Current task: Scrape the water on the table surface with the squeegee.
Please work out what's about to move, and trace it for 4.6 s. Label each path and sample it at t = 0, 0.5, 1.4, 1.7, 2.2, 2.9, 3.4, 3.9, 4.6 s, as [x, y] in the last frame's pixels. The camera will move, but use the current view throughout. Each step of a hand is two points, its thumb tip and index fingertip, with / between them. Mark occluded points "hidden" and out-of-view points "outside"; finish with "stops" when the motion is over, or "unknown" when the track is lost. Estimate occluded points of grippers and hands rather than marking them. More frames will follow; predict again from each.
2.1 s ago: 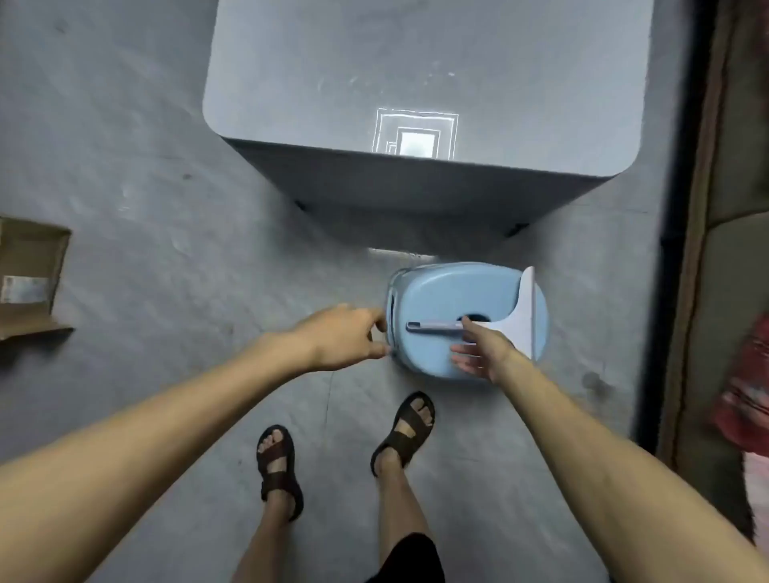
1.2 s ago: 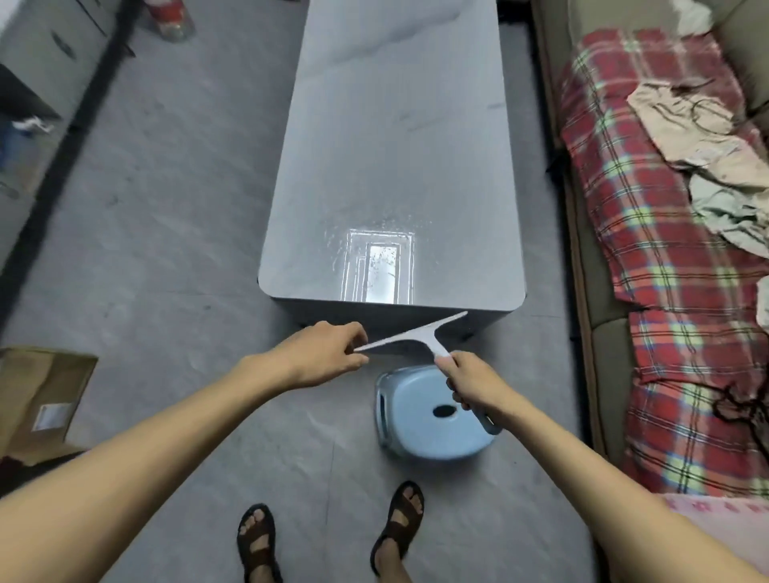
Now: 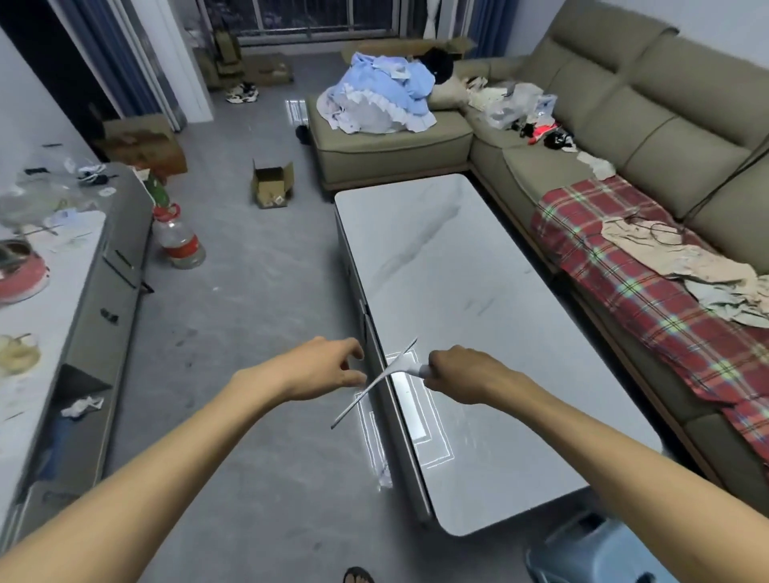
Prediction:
white squeegee: [400, 369] [364, 227] [421, 145] [437, 169] [458, 168] [467, 173] [444, 186] [437, 170] [412, 170]
left hand: [365, 366]/[362, 349] [313, 204]/[313, 205] [383, 132]/[381, 135] [391, 170]/[392, 170] [398, 189]/[401, 187] [399, 188]/[402, 188] [398, 186]/[401, 185] [386, 178]/[388, 177] [382, 184]/[384, 183]
right hand: [423, 365]/[441, 371] [372, 231]/[386, 240] [421, 150]/[423, 153] [433, 171]/[434, 176] [453, 170]/[455, 172] [463, 172]/[463, 177] [442, 187]/[447, 189] [433, 175]/[437, 174] [415, 176]/[415, 174]

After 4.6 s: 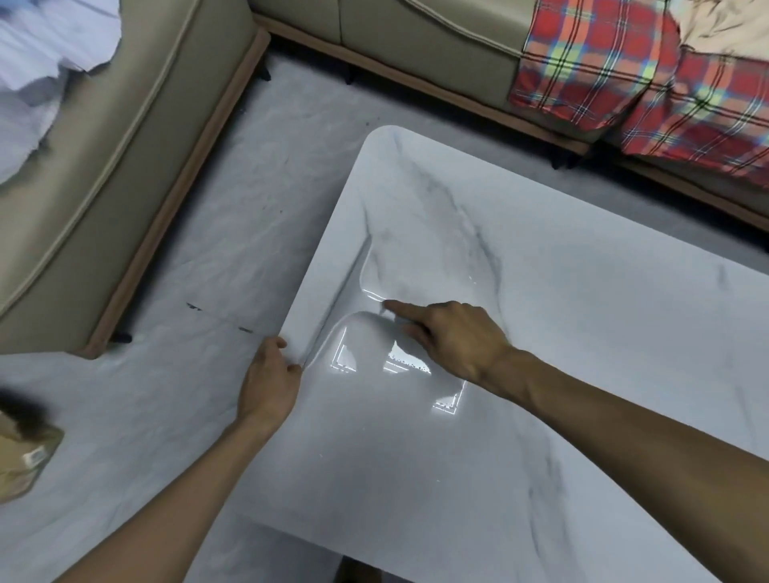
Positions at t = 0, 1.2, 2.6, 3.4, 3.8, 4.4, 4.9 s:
white squeegee: [363, 302] [382, 380] [282, 561] [325, 504] [370, 483] [353, 565] [519, 544]
left hand: [290, 365]/[282, 346] [274, 408]/[272, 393] [215, 539]/[204, 520] [248, 513]/[242, 478] [289, 517]/[287, 489] [290, 530]/[299, 497] [351, 544]/[345, 498]
right hand: [405, 323]/[382, 303] [450, 394]/[418, 370] [329, 545]/[299, 527] [374, 514]/[350, 486] [435, 500]/[412, 471] [407, 569]/[381, 541] [590, 570]/[555, 533]

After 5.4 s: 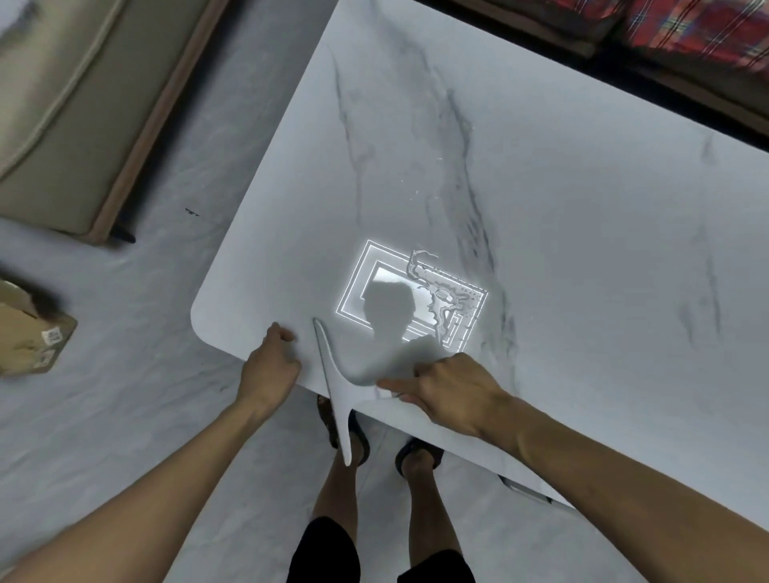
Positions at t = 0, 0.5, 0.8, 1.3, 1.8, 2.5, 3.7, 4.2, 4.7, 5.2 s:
white squeegee: [356, 393] [402, 359] [246, 369] [335, 323] [505, 242] [474, 27] [436, 35] [403, 97] [535, 103] [553, 107]
left hand: [289, 364]/[295, 340] [274, 340]/[272, 338] [223, 349]/[213, 331] [270, 353]/[268, 331] [357, 293]/[349, 273] [359, 219]/[357, 206] [332, 230]/[333, 213] [334, 247]/[333, 227] [380, 252]/[376, 231] [390, 256]/[385, 234]
right hand: [409, 387]/[381, 373] [466, 363]/[440, 345] [289, 356]/[267, 345] [387, 328]/[362, 311] [578, 241]/[552, 225] [497, 63]/[489, 44] [457, 62]/[453, 56] [451, 144]/[433, 113] [580, 144]/[570, 115] [575, 162]/[574, 132]

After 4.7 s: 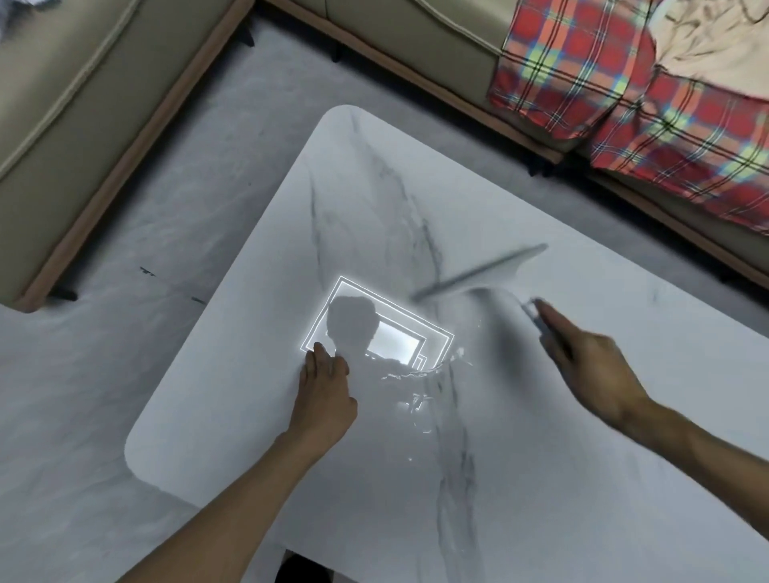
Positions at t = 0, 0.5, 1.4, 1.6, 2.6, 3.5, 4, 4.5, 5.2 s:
white squeegee: [505, 281] [522, 276] [504, 333] [524, 380] [537, 424] [473, 456] [354, 481] [488, 472] [275, 561]
left hand: [343, 393]/[341, 365] [354, 395]/[350, 364] [351, 437]/[354, 410] [354, 460]/[355, 434] [349, 467]/[351, 447] [333, 487]/[334, 462] [276, 510]/[283, 488] [329, 519]/[336, 492] [224, 529]/[221, 518]
right hand: [545, 335]/[537, 300] [540, 336]/[540, 301] [534, 392]/[521, 348] [564, 431]/[543, 387] [550, 472]/[549, 434] [520, 530]/[504, 478] [401, 505]/[380, 465] [559, 521]/[538, 483] [327, 555]/[301, 527]

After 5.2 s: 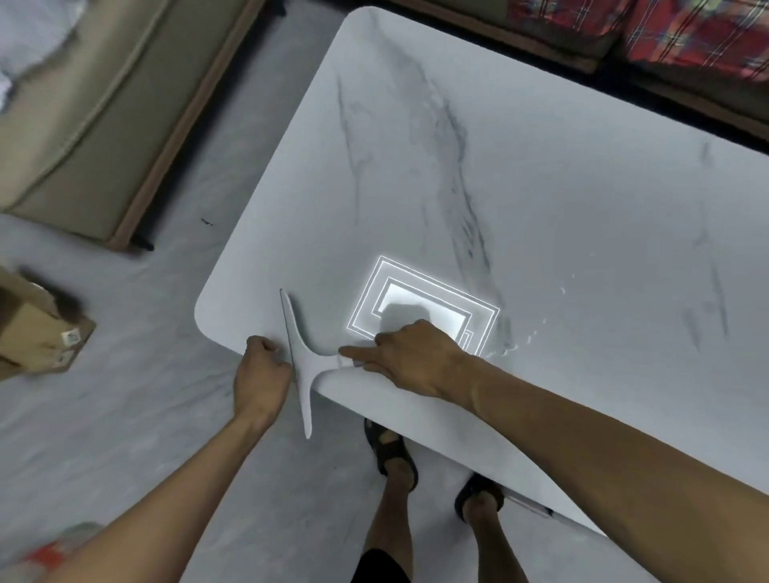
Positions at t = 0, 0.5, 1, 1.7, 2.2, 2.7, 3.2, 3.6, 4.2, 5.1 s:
white squeegee: [318, 363] [441, 336] [415, 408] [612, 437] [514, 460] [662, 440] [513, 455] [589, 380] [734, 257] [730, 237]
left hand: [276, 362]/[273, 352] [330, 377]/[334, 364] [350, 385]/[355, 374] [435, 454]/[438, 437] [434, 452]/[438, 436] [445, 451]/[436, 423] [442, 434]/[424, 410] [449, 437]/[439, 419] [537, 341]/[530, 356] [530, 310]/[515, 280]
right hand: [364, 359]/[341, 343] [508, 365]/[486, 338] [465, 425]/[441, 394] [686, 462]/[645, 428] [564, 465]/[533, 442] [737, 460]/[692, 430] [559, 442]/[526, 430] [656, 389]/[619, 370] outside/[764, 288] outside/[755, 237]

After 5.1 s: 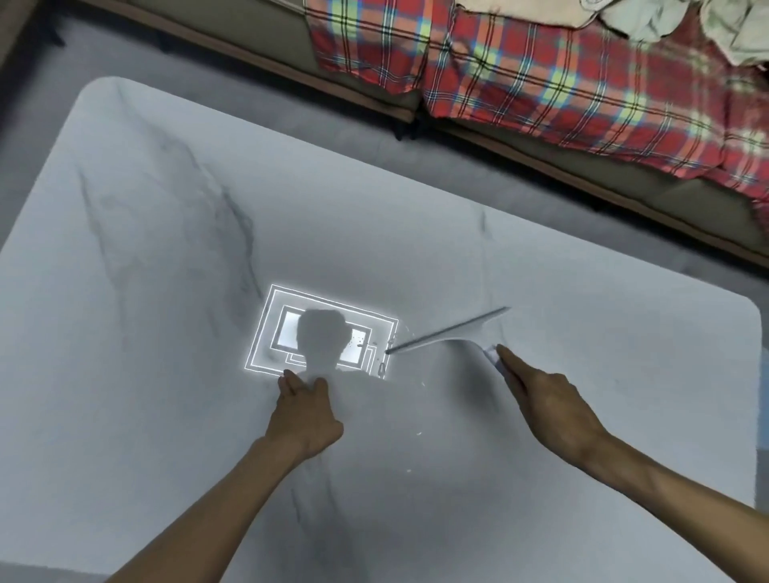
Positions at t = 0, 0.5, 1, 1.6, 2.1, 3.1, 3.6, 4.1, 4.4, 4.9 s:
white squeegee: [478, 337] [485, 254] [475, 226] [440, 373] [454, 320] [527, 309] [573, 245] [564, 352] [549, 236] [520, 370]
left hand: [328, 419]/[320, 379] [318, 405]/[317, 400] [337, 446]/[331, 438] [339, 450]/[331, 442] [343, 446]/[333, 429] [399, 433]/[383, 408] [386, 448]/[379, 426] [379, 434]/[363, 415] [398, 433]/[383, 405] [390, 440]/[382, 421]
right hand: [505, 356]/[498, 332] [499, 276]/[492, 266] [488, 252]/[482, 232] [510, 411]/[474, 375] [489, 348]/[473, 321] [561, 341]/[548, 316] [583, 269]/[577, 261] [589, 373]/[576, 361] [546, 261]/[538, 251] [563, 414]/[540, 377]

